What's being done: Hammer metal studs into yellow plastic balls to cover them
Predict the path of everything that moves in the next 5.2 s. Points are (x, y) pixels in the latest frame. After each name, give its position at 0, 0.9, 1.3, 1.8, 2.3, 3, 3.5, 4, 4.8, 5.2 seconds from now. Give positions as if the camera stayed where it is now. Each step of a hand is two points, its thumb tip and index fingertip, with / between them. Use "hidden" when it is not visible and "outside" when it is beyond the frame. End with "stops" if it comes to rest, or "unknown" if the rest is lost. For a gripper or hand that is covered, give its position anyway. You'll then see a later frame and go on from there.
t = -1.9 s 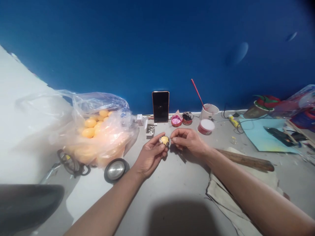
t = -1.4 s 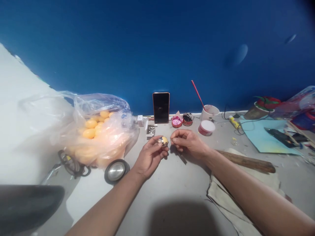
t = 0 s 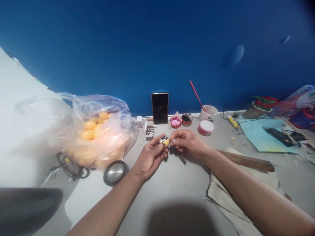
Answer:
left hand: (165, 145)/(165, 136) (167, 147)/(164, 138) (167, 147)/(165, 138) (168, 147)/(164, 138) (168, 147)/(165, 138) (169, 148)/(168, 141) (168, 147)/(169, 139) (164, 143)/(166, 137) (166, 144)/(167, 138) (166, 148)/(169, 140)

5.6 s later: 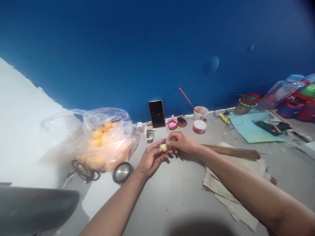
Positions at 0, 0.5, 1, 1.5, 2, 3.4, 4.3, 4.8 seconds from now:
claw hammer with wooden handle: (216, 150) (216, 150) (216, 150) (216, 150) (214, 148) (215, 150) (217, 149) (210, 143)
left hand: (164, 149)/(166, 140) (166, 149)/(167, 139) (167, 149)/(168, 140) (164, 146)/(161, 139) (169, 150)/(165, 141) (172, 154)/(169, 146) (167, 152)/(164, 141) (164, 149)/(162, 140)
right hand: (166, 144)/(169, 144) (166, 142)/(170, 142) (166, 141)/(170, 142) (184, 148)/(178, 140) (180, 140)/(182, 141) (173, 142)/(174, 139) (176, 138)/(180, 139) (179, 145)/(180, 143)

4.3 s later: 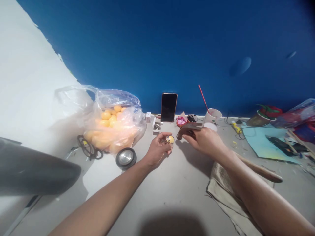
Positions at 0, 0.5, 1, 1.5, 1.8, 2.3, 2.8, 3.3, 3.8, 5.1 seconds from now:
claw hammer with wooden handle: (229, 154) (220, 147) (219, 153) (220, 155) stops
left hand: (174, 147)/(171, 135) (171, 143)/(169, 134) (170, 139)/(171, 134) (171, 143)/(173, 134) (172, 144)/(174, 134) (173, 145)/(173, 135) (174, 144)/(173, 136) (175, 144)/(173, 138) (176, 143)/(172, 138) (174, 141)/(172, 137)
right hand: (185, 135)/(188, 137) (185, 143)/(186, 141) (183, 151)/(184, 145) (182, 149)/(183, 144) (181, 150)/(183, 144) (182, 150)/(184, 145) (183, 148)/(185, 145) (173, 145)/(173, 139) (173, 146)/(169, 138) (172, 146)/(168, 136)

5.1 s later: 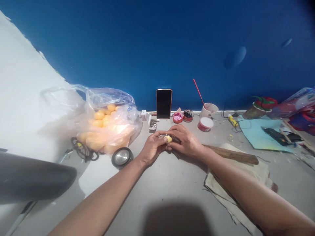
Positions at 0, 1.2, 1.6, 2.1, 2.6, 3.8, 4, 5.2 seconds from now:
yellow ball with metal studs: (168, 139) (165, 136) (166, 138) (164, 136) (162, 139) (162, 132) (162, 133) (163, 138)
left hand: (169, 138)/(168, 134) (170, 140)/(165, 133) (171, 142)/(168, 133) (163, 143)/(164, 130) (164, 143)/(164, 133) (161, 131)/(161, 129) (159, 129)/(160, 130) (162, 131)/(168, 133)
right hand: (169, 143)/(163, 133) (169, 142)/(166, 136) (169, 142)/(166, 137) (171, 140)/(167, 136) (174, 136)/(170, 138) (175, 135)/(174, 135) (178, 142)/(183, 141) (177, 141)/(174, 137)

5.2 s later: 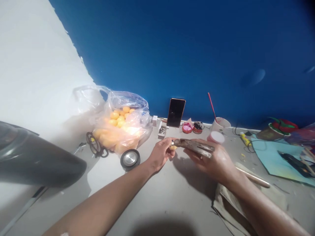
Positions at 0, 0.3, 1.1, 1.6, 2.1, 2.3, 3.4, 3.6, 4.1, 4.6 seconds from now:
left hand: (173, 138)/(177, 142) (173, 137)/(176, 141) (168, 135)/(173, 140) (168, 134)/(173, 140) (171, 147)/(172, 138) (171, 147)/(173, 138) (173, 147)/(176, 137) (175, 149)/(178, 139) (171, 141)/(175, 138) (172, 143)/(174, 138)
right hand: (188, 151)/(184, 147) (187, 149)/(183, 145) (191, 146)/(192, 146) (191, 144)/(194, 144) (191, 144)/(194, 144) (191, 144)/(194, 144) (191, 147)/(192, 144) (191, 146)/(192, 144) (190, 147)/(192, 145) (189, 149)/(191, 146)

